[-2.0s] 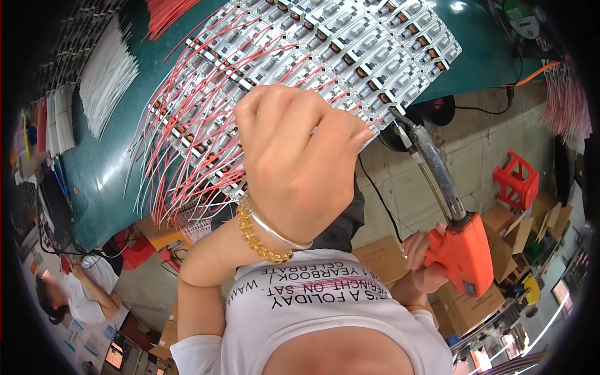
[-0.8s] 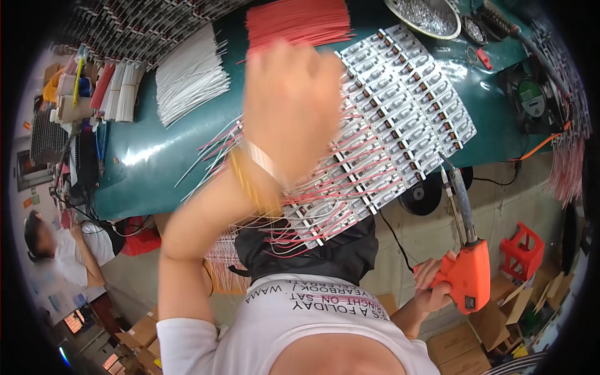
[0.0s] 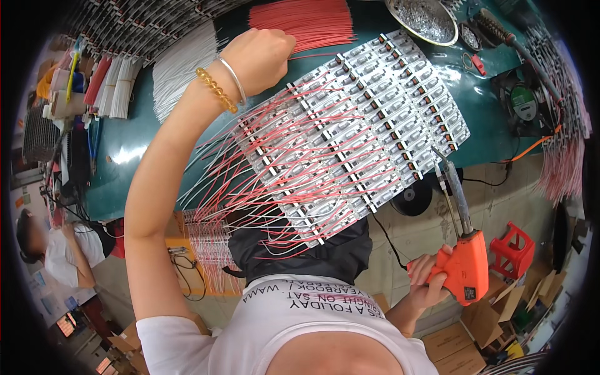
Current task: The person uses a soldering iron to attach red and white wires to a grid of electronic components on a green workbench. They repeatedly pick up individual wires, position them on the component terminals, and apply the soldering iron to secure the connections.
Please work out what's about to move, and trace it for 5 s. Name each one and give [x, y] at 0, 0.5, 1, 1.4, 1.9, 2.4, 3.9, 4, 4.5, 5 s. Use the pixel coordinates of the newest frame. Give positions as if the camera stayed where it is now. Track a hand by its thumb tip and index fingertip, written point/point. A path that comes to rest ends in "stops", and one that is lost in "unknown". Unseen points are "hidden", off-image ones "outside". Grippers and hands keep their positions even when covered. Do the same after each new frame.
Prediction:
orange soldering gun: [470, 247] [467, 249] [460, 275] [443, 277] [443, 280] [474, 263] [435, 133] [435, 134] [446, 140] [461, 140]
white circuit board panel: [353, 132] [353, 132] [353, 132] [353, 132] [353, 132] [330, 127] [343, 115] stops
small bunch of white wires: hidden hidden hidden hidden hidden hidden [306, 76] [306, 77] [304, 79] [309, 55]
left hand: [279, 59]/[279, 53] [311, 35]/[309, 36] [373, 186]/[377, 184] [381, 193]/[383, 191] [384, 193]/[385, 191] [383, 192]/[383, 187] [320, 74]/[307, 77] [320, 74]/[307, 77] [320, 74]/[307, 78] [313, 63]/[302, 64]
right hand: [444, 278]/[445, 240] [440, 278]/[444, 242] [434, 305]/[440, 263] [421, 308]/[422, 272] [419, 311]/[424, 270] [444, 295]/[449, 246] [434, 190]/[427, 162] [433, 191]/[428, 164] [430, 197]/[436, 170] [448, 195]/[440, 164]

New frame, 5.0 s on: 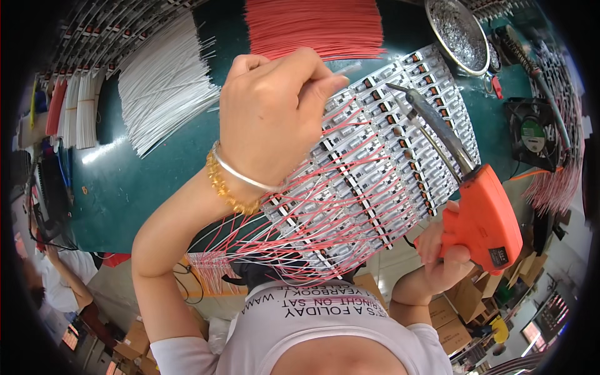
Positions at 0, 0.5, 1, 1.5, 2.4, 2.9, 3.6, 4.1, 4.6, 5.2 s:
orange soldering gun: [479, 188] [458, 185] [456, 185] [467, 195] [463, 206] [455, 201] [465, 219] [450, 214] [455, 221] [450, 228]
small bunch of white wires: [333, 75] [323, 115] [328, 114] [324, 112] [337, 120] [332, 119] [333, 135] [345, 136] [346, 138] [353, 149]
left hand: [338, 87]/[322, 86] [348, 108]/[327, 115] [349, 109]/[329, 115] [349, 110]/[329, 113] [348, 117]/[339, 116] [348, 117]/[336, 115] [356, 132]/[343, 136] [357, 132]/[346, 137] [358, 132]/[346, 136] [363, 144]/[356, 150]
right hand: [463, 251]/[452, 198] [448, 252]/[441, 210] [444, 253]/[437, 213] [452, 258]/[441, 206] [444, 263]/[439, 218] [440, 263]/[438, 213] [445, 276]/[440, 221] [433, 266]/[429, 227] [439, 267]/[434, 223] [432, 277]/[431, 230]

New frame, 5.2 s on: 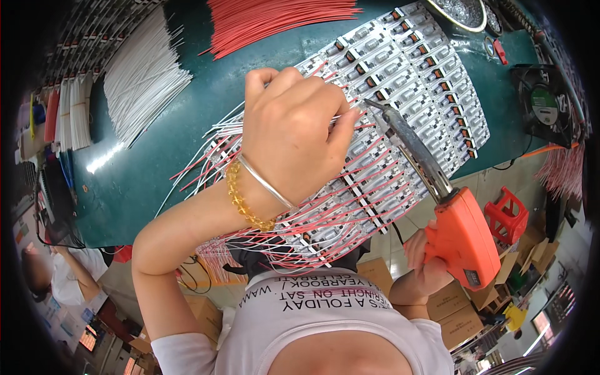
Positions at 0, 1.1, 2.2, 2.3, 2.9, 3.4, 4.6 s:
orange soldering gun: [457, 209] [461, 216] [476, 213] [478, 214] [458, 218] [460, 225] [458, 233]
small bunch of white wires: [335, 119] [333, 116] [205, 94] hidden hidden hidden hidden
left hand: [346, 113]/[337, 119] [347, 111]/[335, 115] [189, 93]/[189, 89] [179, 90]/[181, 84] [355, 120]/[343, 124] [354, 120]/[343, 123] [361, 131]/[357, 136]
right hand: [434, 266]/[435, 212] [437, 273]/[438, 212] [456, 270]/[444, 210] [458, 270]/[443, 208] [438, 273]/[436, 222] [433, 279]/[438, 222] [433, 284]/[434, 230]

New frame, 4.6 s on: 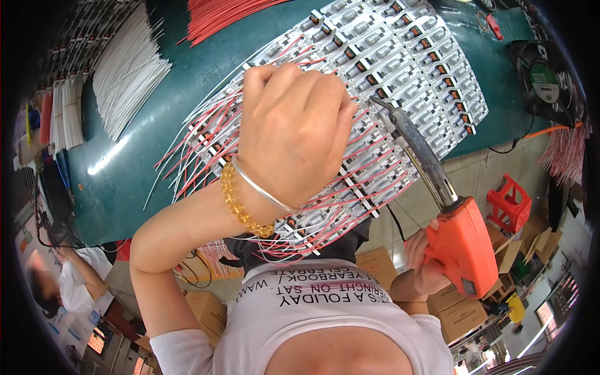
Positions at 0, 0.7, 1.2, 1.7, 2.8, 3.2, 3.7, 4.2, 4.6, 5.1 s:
orange soldering gun: [459, 217] [474, 219] [457, 216] [465, 226] [475, 230] [480, 214] [479, 225] [462, 247] [454, 242] [472, 247]
small bunch of white wires: hidden hidden hidden hidden hidden [154, 84] [194, 88] [355, 157] [357, 158] [376, 145]
left hand: [345, 107]/[338, 111] [341, 113]/[336, 117] [355, 119]/[346, 125] [356, 118]/[345, 126] [366, 132]/[359, 135] [147, 79]/[143, 76] [190, 98]/[185, 101] [357, 150]/[354, 150] [357, 150]/[356, 151] [365, 158]/[360, 163]
right hand: [433, 274]/[434, 215] [449, 276]/[441, 211] [430, 275]/[431, 225] [435, 281]/[440, 218] [448, 281]/[445, 218] [456, 267]/[450, 209] [452, 274]/[449, 216] [439, 291]/[438, 233] [424, 283]/[429, 244] [444, 294]/[444, 235]

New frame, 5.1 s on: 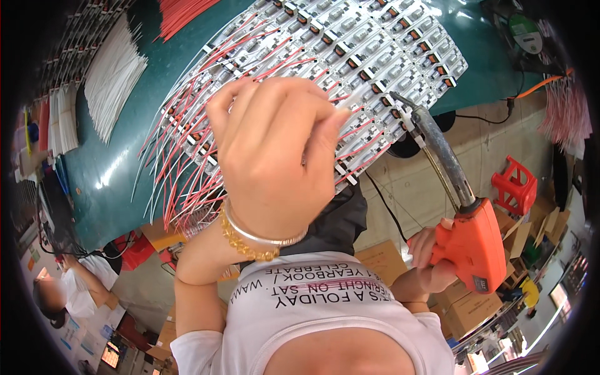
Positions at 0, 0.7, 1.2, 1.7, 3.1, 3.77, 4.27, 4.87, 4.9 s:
orange soldering gun: [474, 218] [462, 224] [454, 219] [466, 221] [478, 235] [455, 232] [468, 239] [514, 216] [518, 214]
white circuit board panel: [314, 80] [314, 80] [314, 80] [314, 80] [314, 80] [314, 80] [314, 80] [292, 105] [285, 108]
small bunch of white wires: [342, 106] [329, 145] [327, 144] [325, 143] [369, 119] [373, 140] [376, 140] hidden hidden
left hand: [333, 122]/[326, 125] [339, 133]/[331, 136] unknown
right hand: [447, 275]/[442, 209] [438, 277]/[436, 218] [430, 272]/[431, 217] [440, 278]/[438, 211] [450, 284]/[447, 221] [432, 282]/[432, 234] [443, 285]/[445, 225] [474, 263]/[480, 193] [476, 261]/[487, 191]

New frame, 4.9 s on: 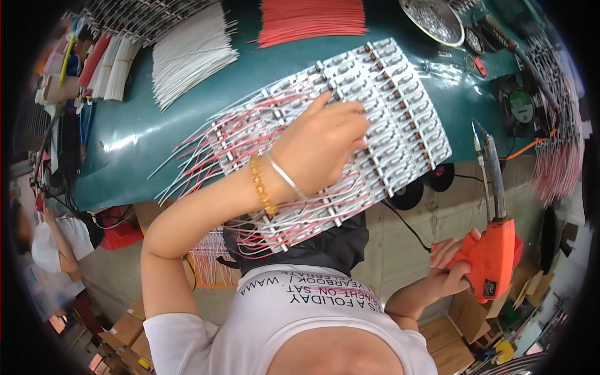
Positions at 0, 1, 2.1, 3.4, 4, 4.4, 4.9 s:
orange soldering gun: [499, 236] [442, 115] [434, 122] [525, 103] [446, 146] [437, 145] [447, 145]
white circuit board panel: [334, 137] [320, 136] stops
left hand: [355, 142]/[360, 134] [326, 63]/[312, 68] [325, 61]/[310, 66] [324, 63]/[311, 66] [332, 73]/[317, 79] [329, 73]/[316, 79] [331, 76]/[322, 76]
right hand: [466, 271]/[474, 223] [448, 165]/[428, 146] [432, 175]/[432, 151] [504, 126]/[497, 113] [439, 203]/[424, 166] [420, 204]/[423, 178] [431, 201]/[426, 165]

